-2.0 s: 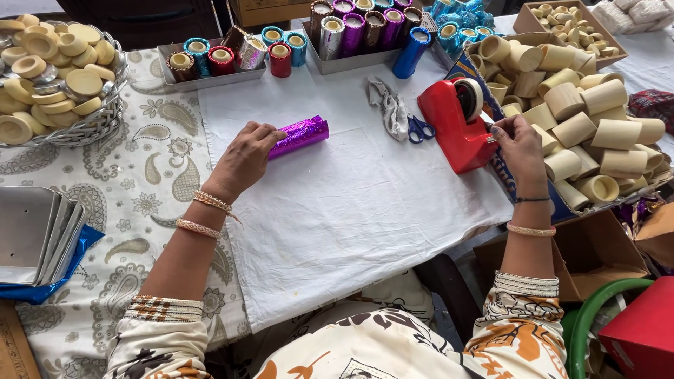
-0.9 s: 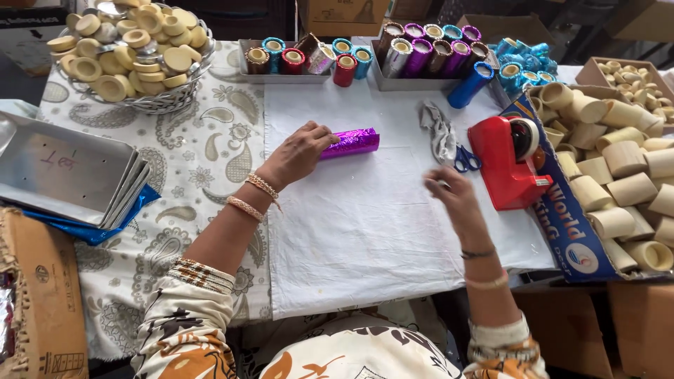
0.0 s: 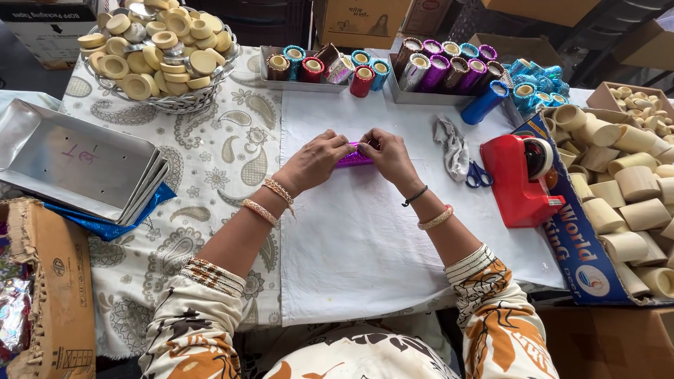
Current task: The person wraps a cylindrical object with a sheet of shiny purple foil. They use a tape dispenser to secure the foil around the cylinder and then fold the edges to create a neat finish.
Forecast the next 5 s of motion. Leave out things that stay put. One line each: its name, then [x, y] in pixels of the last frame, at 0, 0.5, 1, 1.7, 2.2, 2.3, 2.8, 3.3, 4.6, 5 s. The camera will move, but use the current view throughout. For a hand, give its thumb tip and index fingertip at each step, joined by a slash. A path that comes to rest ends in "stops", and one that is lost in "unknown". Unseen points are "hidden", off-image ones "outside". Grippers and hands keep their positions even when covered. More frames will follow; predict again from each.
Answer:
left hand: [335, 156]/[352, 148] [335, 156]/[356, 146] [334, 155]/[353, 146] [346, 165]/[350, 148] [353, 173]/[353, 138] [362, 172]/[355, 134] [361, 163]/[349, 130] [361, 175]/[354, 143] [359, 147]/[359, 136] [368, 155]/[357, 137]
right hand: [360, 145]/[361, 145] [363, 145]/[368, 140] [364, 157]/[359, 141] [367, 170]/[373, 141] [361, 168]/[362, 133] [366, 166]/[367, 130] [362, 175]/[362, 134] [362, 182]/[358, 148] [362, 158]/[366, 130] [365, 146]/[371, 131]

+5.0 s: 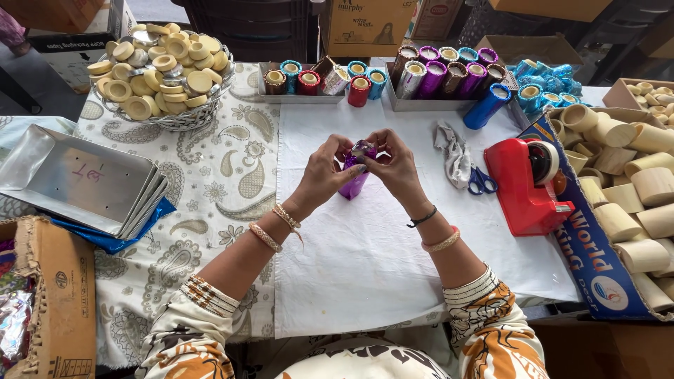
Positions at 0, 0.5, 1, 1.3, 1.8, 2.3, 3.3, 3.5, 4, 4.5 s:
right hand: [360, 158]/[366, 143] [358, 153]/[368, 139] [364, 152]/[372, 133] [368, 155]/[377, 133] [360, 162]/[358, 129] [362, 159]/[352, 148] [360, 157]/[365, 142] [362, 158]/[361, 141] [367, 165]/[363, 146] [370, 164]/[366, 152]

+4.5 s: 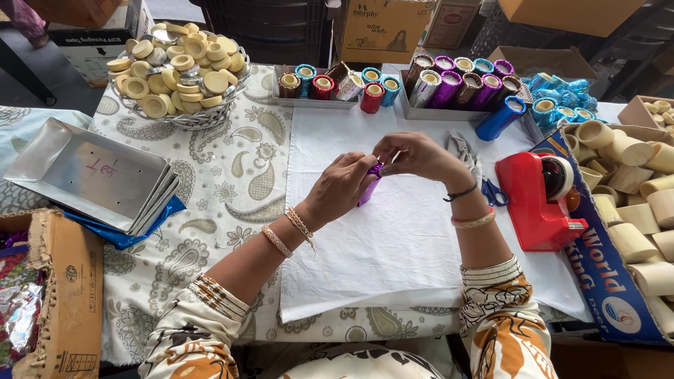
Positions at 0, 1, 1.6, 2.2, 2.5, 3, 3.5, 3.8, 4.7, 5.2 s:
right hand: [380, 170]/[377, 158] [383, 151]/[381, 154] [527, 170]/[532, 169] [577, 212]/[579, 210] [562, 208]/[569, 210] [572, 223]/[585, 224] [514, 229]/[511, 230] [401, 172]/[398, 172] [366, 161]/[370, 163] [368, 166]/[373, 160]

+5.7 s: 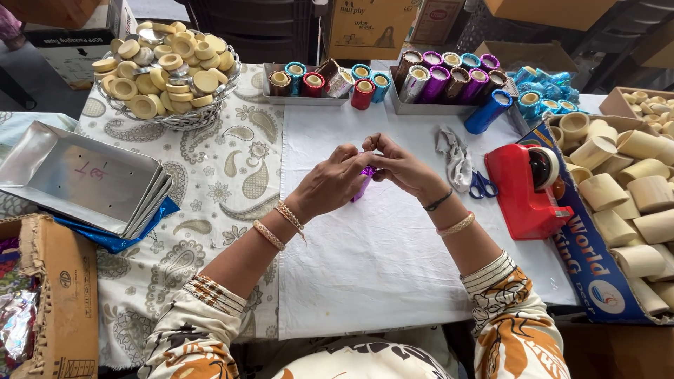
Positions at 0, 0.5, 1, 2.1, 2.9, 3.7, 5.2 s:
purple foil-wrapped cylinder: [362, 178] [360, 174] [346, 152] [351, 151] [353, 153] [352, 154] [344, 157]
left hand: [363, 177]/[371, 154] [375, 180]/[372, 142] [322, 134]/[320, 121] [347, 150]/[344, 124] [350, 152]/[350, 131] [353, 152]/[351, 132] [339, 144]/[339, 134]
right hand: [369, 155]/[366, 148] [368, 155]/[366, 146] [380, 157]/[370, 129] [356, 154]/[346, 131] [352, 157]/[357, 142] [351, 148]/[350, 133] [347, 161]/[345, 152]

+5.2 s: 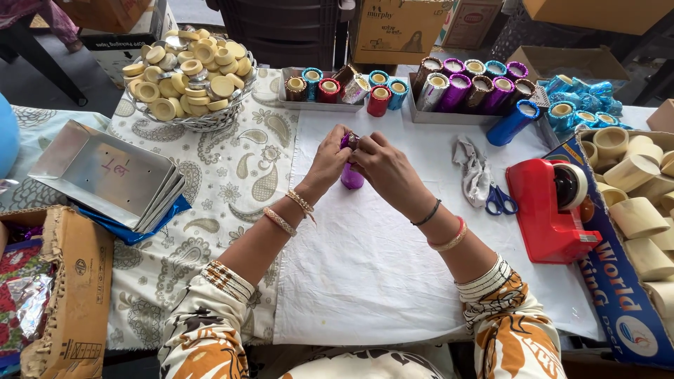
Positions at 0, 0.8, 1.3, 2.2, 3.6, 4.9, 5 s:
left hand: [349, 149]/[349, 140] [355, 163]/[359, 152] [357, 163]/[355, 146] [363, 168]/[359, 154] [361, 168]/[367, 159] stops
right hand: [352, 168]/[351, 159] [366, 166]/[366, 156] [366, 167]/[364, 158] [364, 167]/[362, 158] [370, 151]/[367, 138] [365, 162]/[377, 152] [368, 157]/[378, 152]

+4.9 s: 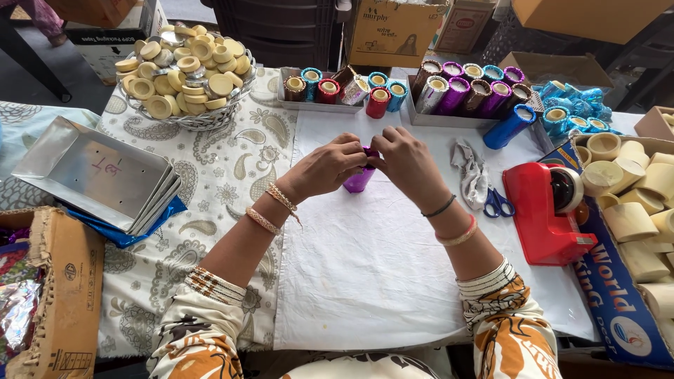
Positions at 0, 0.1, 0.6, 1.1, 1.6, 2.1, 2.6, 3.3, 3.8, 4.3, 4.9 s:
left hand: [364, 172]/[366, 166] [365, 172]/[367, 164] [364, 171]/[368, 163] [362, 169]/[362, 160] [360, 171]/[364, 161] [358, 173]/[367, 160] [362, 169]/[364, 158] [363, 171]/[364, 163] [360, 170]/[365, 161] [359, 169]/[365, 161] [355, 154]/[353, 147]
right hand: [364, 163]/[376, 154] [367, 159]/[378, 153] [381, 148]/[385, 147] [378, 162]/[373, 158] [383, 156]/[371, 150] [391, 146]/[376, 143] [377, 167]/[374, 154] [376, 169]/[371, 157] [374, 147]/[366, 139] [364, 152]/[369, 148] [363, 157]/[374, 154]

